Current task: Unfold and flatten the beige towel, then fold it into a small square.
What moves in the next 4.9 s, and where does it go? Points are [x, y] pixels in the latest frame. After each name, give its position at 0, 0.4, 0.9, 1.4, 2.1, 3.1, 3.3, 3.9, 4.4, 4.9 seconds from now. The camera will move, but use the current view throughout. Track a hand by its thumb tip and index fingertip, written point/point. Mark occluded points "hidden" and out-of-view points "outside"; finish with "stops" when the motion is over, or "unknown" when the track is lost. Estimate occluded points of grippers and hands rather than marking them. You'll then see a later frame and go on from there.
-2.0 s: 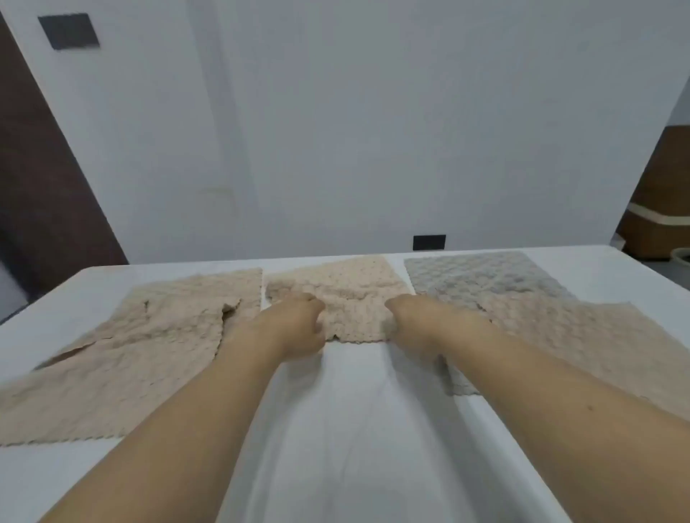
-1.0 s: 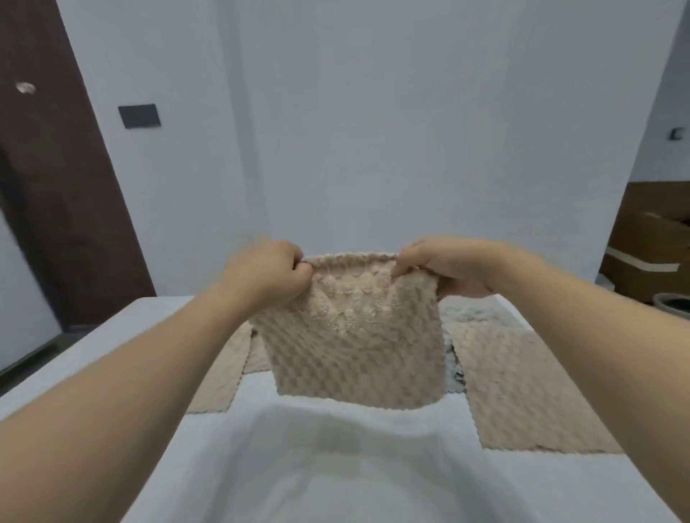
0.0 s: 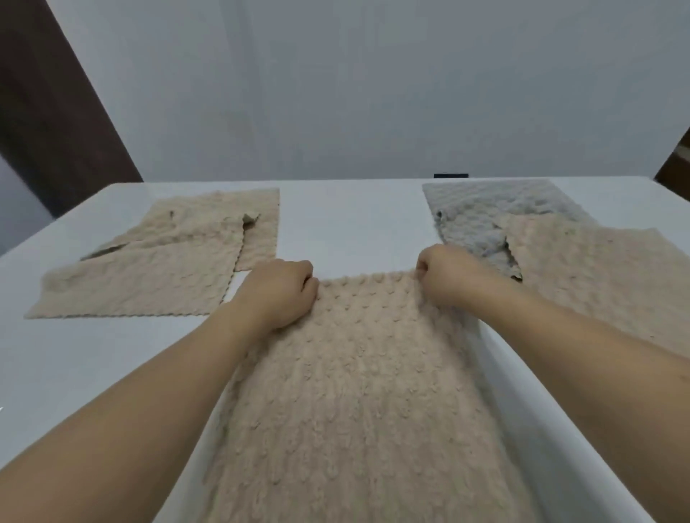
left hand: [312, 273]/[296, 288] [347, 285]/[346, 265] [332, 298]/[323, 269] [285, 299]/[275, 272] [324, 351]/[313, 309] [310, 416]/[298, 358] [267, 423]/[256, 366] [332, 408]/[320, 352] [280, 377]/[261, 329] [337, 308]/[329, 278]
right hand: [435, 274]/[426, 281] [368, 291]/[368, 263] [372, 295]/[372, 267] [394, 292]/[398, 265] [393, 343]/[391, 302] [432, 406]/[432, 351] [472, 415]/[475, 360] [403, 391]/[409, 343] [456, 362]/[469, 319] [373, 302]/[377, 272]

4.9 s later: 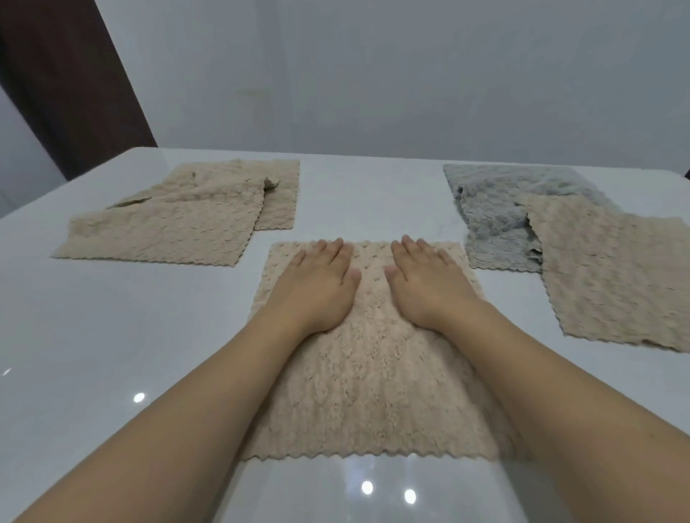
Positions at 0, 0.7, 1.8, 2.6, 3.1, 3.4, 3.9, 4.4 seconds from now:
beige textured towel: [372, 334] [372, 334] [372, 334] [383, 349] [375, 360] [366, 318] [359, 309] [358, 304]
left hand: [354, 268]/[347, 241] [366, 331]/[354, 286] [292, 389]/[287, 330] [296, 399]/[298, 409] [254, 368]/[263, 391] [279, 267]/[297, 272] [287, 264]/[279, 273] [290, 253]/[290, 260]
right hand: [391, 265]/[395, 239] [409, 311]/[414, 276] [490, 382]/[495, 326] [508, 443]/[472, 419] [488, 360]/[506, 367] [460, 249]/[461, 262] [449, 262]/[448, 254] [447, 247]/[461, 243]

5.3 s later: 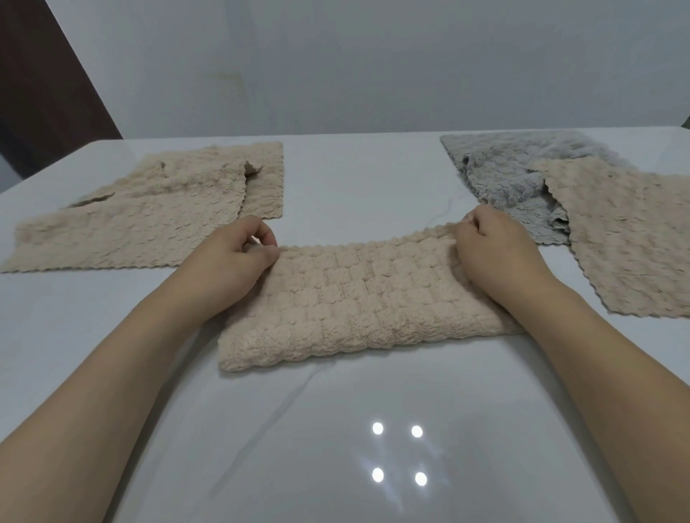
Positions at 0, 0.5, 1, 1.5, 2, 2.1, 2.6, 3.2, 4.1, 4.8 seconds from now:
left hand: [276, 245]/[276, 252] [268, 246]/[272, 254] [273, 250]/[268, 257] [497, 305]/[478, 280] [487, 320]/[494, 321] [427, 276]/[440, 282] [358, 275]/[342, 241] [405, 290]/[373, 246] [290, 292]/[283, 252] [398, 265]/[387, 252]
right hand: [466, 222]/[463, 236] [462, 221]/[457, 229] [478, 228]/[467, 223] [470, 236]/[472, 226] [471, 233]/[467, 227] [480, 232]/[465, 228] [411, 268]/[415, 235] [445, 266]/[449, 233] [377, 267]/[378, 236] [437, 265]/[435, 235]

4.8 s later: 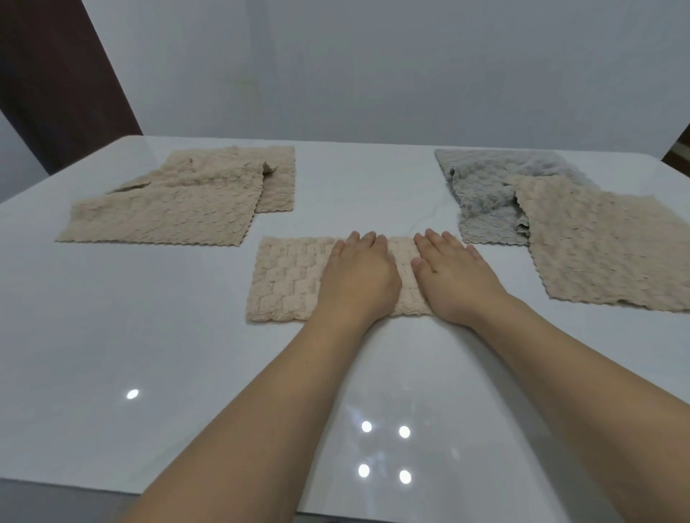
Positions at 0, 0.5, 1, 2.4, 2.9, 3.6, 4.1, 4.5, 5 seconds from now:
beige textured towel: [369, 276] [369, 276] [369, 276] [363, 275] [359, 279] [354, 278] [347, 287] [353, 291] [365, 298]
left hand: [386, 253]/[379, 244] [306, 254]/[295, 230] [296, 256]/[289, 230] [306, 235]/[291, 246] [275, 244]/[270, 247] [241, 270]/[254, 265] [245, 288]/[267, 291] [250, 321]/[268, 314] [306, 342]/[307, 310]
right hand: [417, 255]/[419, 232] [420, 257]/[421, 232] [336, 258]/[340, 232] [410, 254]/[415, 229] [403, 256]/[407, 228] [349, 275]/[350, 246] [289, 385]/[309, 353] [343, 382]/[340, 361] [372, 346]/[382, 337]

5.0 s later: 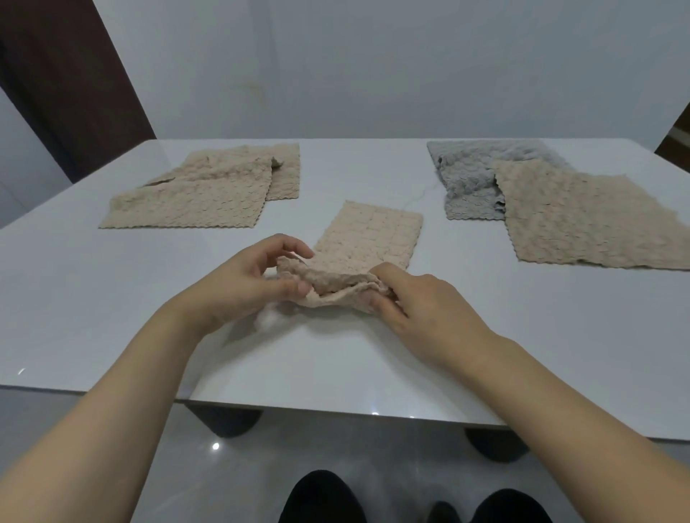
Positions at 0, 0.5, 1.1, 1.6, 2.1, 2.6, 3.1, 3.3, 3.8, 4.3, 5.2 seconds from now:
beige textured towel: [358, 259] [361, 262] [360, 261] [359, 256] [363, 237] [369, 245] [371, 243] [379, 244] [382, 244] [389, 219] [394, 227]
left hand: [310, 290]/[311, 267] [326, 275]/[328, 247] [320, 259]/[313, 261] [330, 251]/[323, 253] [341, 197]/[340, 199] [351, 201]/[353, 209] [355, 207]/[351, 209] [362, 207]/[358, 211] [350, 193]/[361, 199] [376, 187]/[370, 207] [375, 213]/[367, 218]
right hand: [362, 289]/[371, 286] [395, 262]/[398, 279] [396, 264]/[399, 283] [395, 247]/[402, 272] [400, 195]/[401, 213] [398, 204]/[399, 212] [399, 206]/[391, 209] [412, 204]/[396, 209] [369, 202]/[397, 215] [389, 181]/[411, 196] [390, 192]/[417, 209]

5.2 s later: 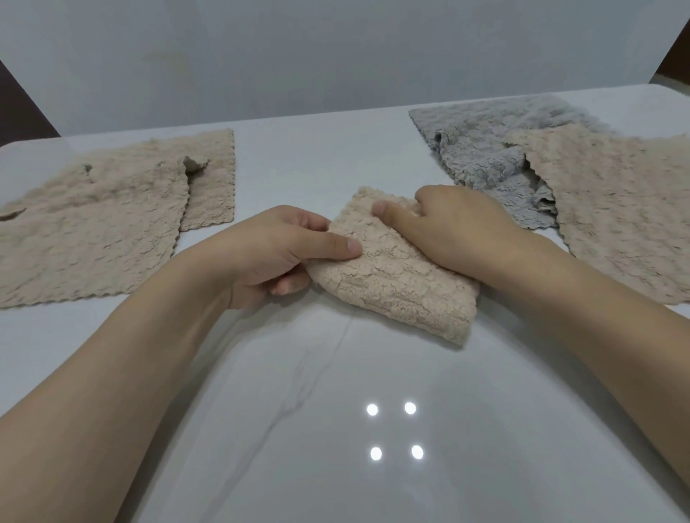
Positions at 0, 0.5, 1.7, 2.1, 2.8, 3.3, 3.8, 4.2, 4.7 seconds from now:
beige textured towel: [394, 264] [394, 239] [385, 234] [382, 235] [384, 240] [384, 242] [401, 271] [409, 282] [406, 280]
left hand: [362, 252]/[348, 261] [356, 217]/[342, 235] [414, 282]/[388, 264] [374, 272]/[384, 250] [384, 240]/[379, 264] [385, 299]/[381, 264] [372, 281]/[370, 293] [401, 280]/[386, 235] [359, 252]/[338, 215]
right hand: [379, 203]/[422, 223] [395, 173]/[424, 197] [399, 186]/[424, 203] [408, 184]/[426, 196] [411, 185]/[432, 192] [413, 185]/[432, 194] [443, 229]/[440, 236] [434, 261]/[418, 227] [459, 259]/[451, 220]

